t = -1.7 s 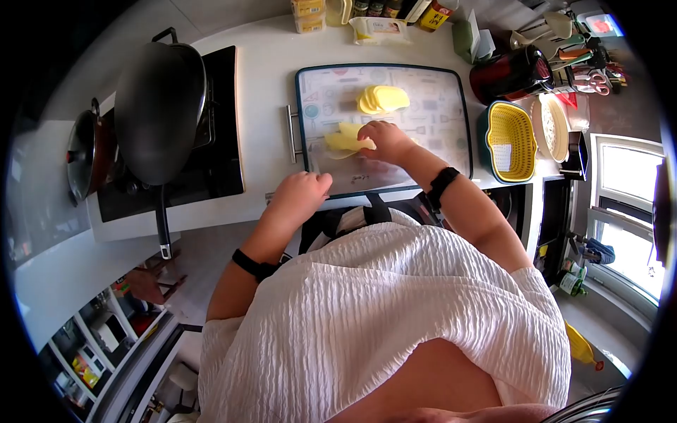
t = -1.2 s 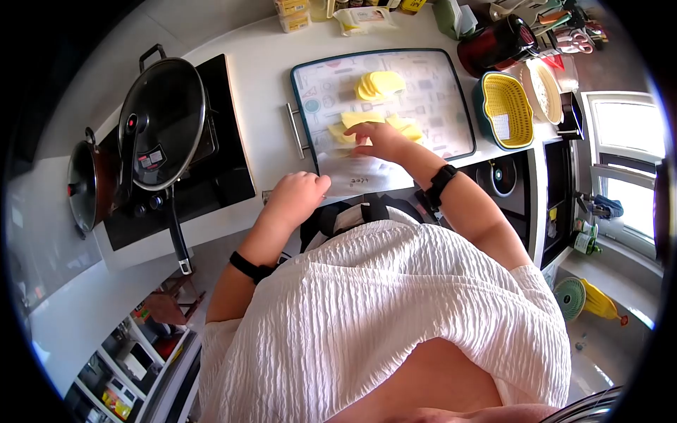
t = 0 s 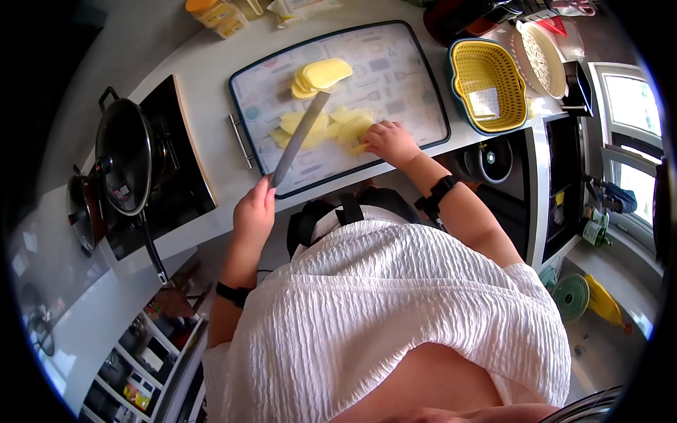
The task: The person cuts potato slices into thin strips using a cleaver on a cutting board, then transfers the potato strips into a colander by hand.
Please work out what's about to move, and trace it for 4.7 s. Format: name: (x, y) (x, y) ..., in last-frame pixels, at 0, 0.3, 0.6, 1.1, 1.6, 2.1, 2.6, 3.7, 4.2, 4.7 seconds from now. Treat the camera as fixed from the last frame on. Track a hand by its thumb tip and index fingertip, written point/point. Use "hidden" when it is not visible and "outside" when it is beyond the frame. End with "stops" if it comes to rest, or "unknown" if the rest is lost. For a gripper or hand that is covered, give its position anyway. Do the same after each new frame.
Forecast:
steel cleaver: (296, 143) (349, 144) (341, 133) (347, 126) (365, 121) (369, 123) (369, 137) (367, 133) (370, 127) (371, 134)
small peeled potato piece: (360, 148) (384, 153) (384, 151) (360, 143) (361, 135) stops
left hand: (272, 190)/(270, 174) (321, 175)/(320, 161) (309, 160)/(304, 149) (318, 157)/(319, 142) (322, 159)/(337, 132) (322, 166)/(349, 136) (323, 175)/(353, 152) (326, 171)/(357, 146) (332, 161)/(361, 137) (326, 174)/(355, 149)
right hand: (369, 150)/(366, 140) (396, 152)/(393, 143) (396, 151)/(394, 142) (369, 146)/(368, 130) (365, 151)/(366, 141) (364, 140)/(360, 152) stops

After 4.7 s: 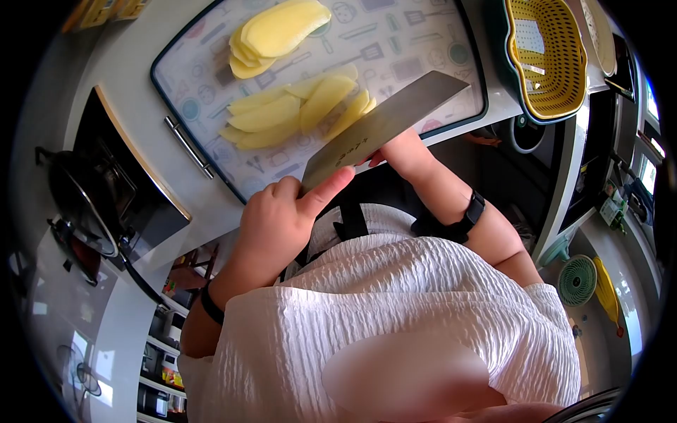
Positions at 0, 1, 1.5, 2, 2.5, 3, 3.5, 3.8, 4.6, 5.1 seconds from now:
steel cleaver: (370, 130) (360, 135) (367, 122) (370, 121) (371, 132) (368, 131) (368, 129) (368, 127) (380, 105) (387, 103)
left hand: (305, 199)/(345, 169) (299, 205)/(339, 171) (309, 181)/(351, 149) (305, 190)/(344, 160) (301, 203)/(342, 171) (304, 200)/(346, 168) (301, 201)/(342, 165) (305, 198)/(349, 163) (308, 172)/(349, 140) (308, 179)/(349, 144)
right hand: (364, 119)/(354, 138) (364, 117)/(356, 142) (365, 118)/(355, 141) (363, 124)/(353, 138) (360, 121)/(354, 143) (362, 120)/(354, 142) (362, 118)/(353, 141) (363, 136)/(360, 150) (377, 136)/(369, 121) (377, 140)/(371, 124)

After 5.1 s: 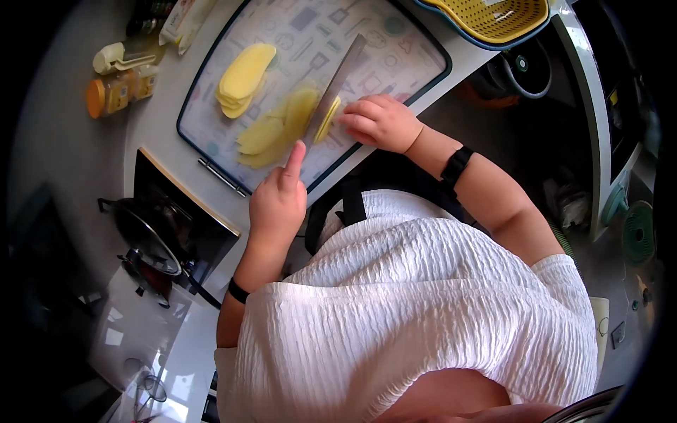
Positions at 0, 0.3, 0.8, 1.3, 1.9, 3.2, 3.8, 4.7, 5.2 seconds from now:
steel cleaver: (330, 97) (330, 94) (333, 95) (331, 94) (336, 96) hidden (339, 90) (334, 91) (244, 143)

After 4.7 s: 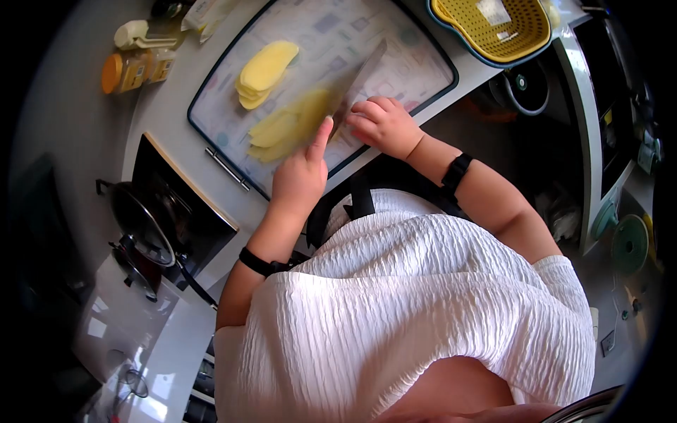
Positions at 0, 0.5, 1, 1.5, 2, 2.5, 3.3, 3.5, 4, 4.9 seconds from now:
steel cleaver: (352, 92) (264, 131) (239, 185) (254, 189) (266, 168) (305, 126) (328, 84) (328, 82) (320, 86) (341, 77)
small peeled potato piece: (341, 125) (333, 120) (330, 119) (355, 124) (360, 126) (372, 91) (367, 83) (364, 79) (377, 72) (362, 109)
left hand: (317, 157)/(327, 118) (258, 198)/(239, 172) (257, 239)/(234, 223) (274, 247)/(248, 230) (277, 225)/(255, 206) (297, 185)/(285, 156) (320, 148)/(308, 106) (322, 145)/(308, 103) (316, 150)/(298, 111) (326, 153)/(326, 106)
right hand: (360, 132)/(348, 118) (353, 125)/(342, 124) (342, 138)/(335, 133) (358, 127)/(349, 120) (374, 125)/(362, 115) (376, 98)/(376, 85) (369, 87)/(382, 67) (366, 93)/(375, 74) (382, 80)/(383, 66) (384, 103)/(369, 102)

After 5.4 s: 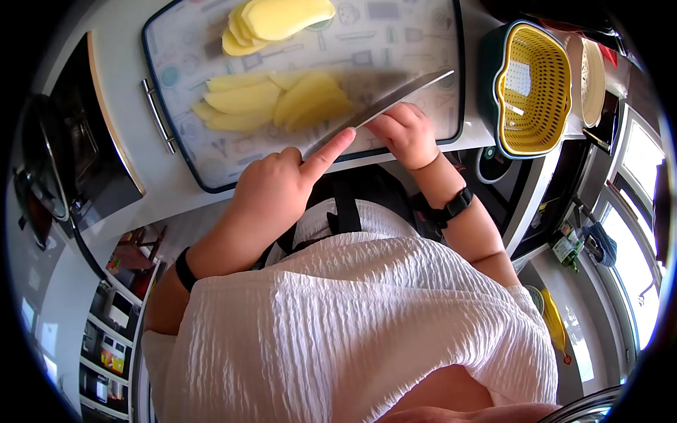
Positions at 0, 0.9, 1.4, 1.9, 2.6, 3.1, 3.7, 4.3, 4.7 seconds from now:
steel cleaver: (370, 112) (356, 132) (359, 131) (358, 130) (351, 136) (354, 131) (365, 120) (378, 113) (379, 115)
left hand: (295, 173)/(340, 134) (290, 187)/(334, 158) (292, 183)/(339, 154) (292, 184)/(336, 153) (288, 194)/(331, 162) (287, 187)/(332, 154) (284, 174)/(333, 141) (293, 177)/(339, 141) (293, 176)/(341, 139)
right hand: (377, 127)/(365, 118) (383, 129)/(376, 118) (382, 130)/(375, 120) (381, 128)/(376, 118) (382, 125)/(378, 114) stops

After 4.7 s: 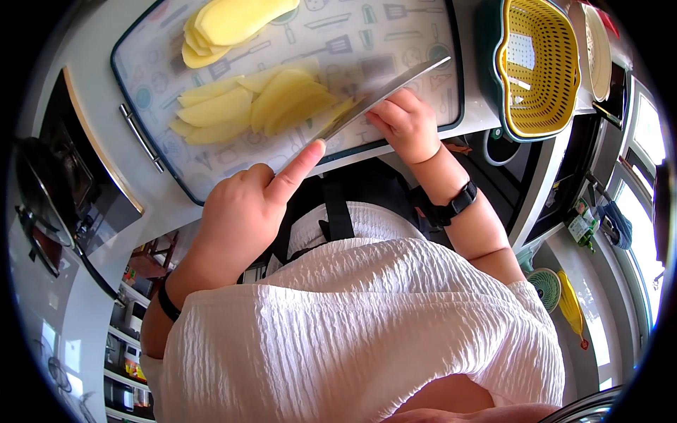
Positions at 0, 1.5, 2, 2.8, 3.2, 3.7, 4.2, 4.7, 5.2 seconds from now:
steel cleaver: (360, 109) (361, 108) (362, 100) (220, 176) (183, 220) (185, 229) (167, 210) (156, 207) (154, 216)
left hand: (274, 187)/(317, 145) (280, 183)/(321, 141) (281, 174)/(323, 132) (187, 261)/(175, 254) (164, 260)/(153, 264) (160, 242)/(153, 247) (151, 236)/(142, 237) (148, 251)/(135, 249) (153, 267)/(142, 268)
right hand: (368, 112)/(362, 104) (369, 112)/(362, 103) (372, 118)/(366, 111) (366, 101)/(368, 90) (219, 210)/(175, 181) (201, 176)/(175, 155) (300, 87)/(303, 71) (292, 132)/(274, 100) (350, 117)/(337, 98)

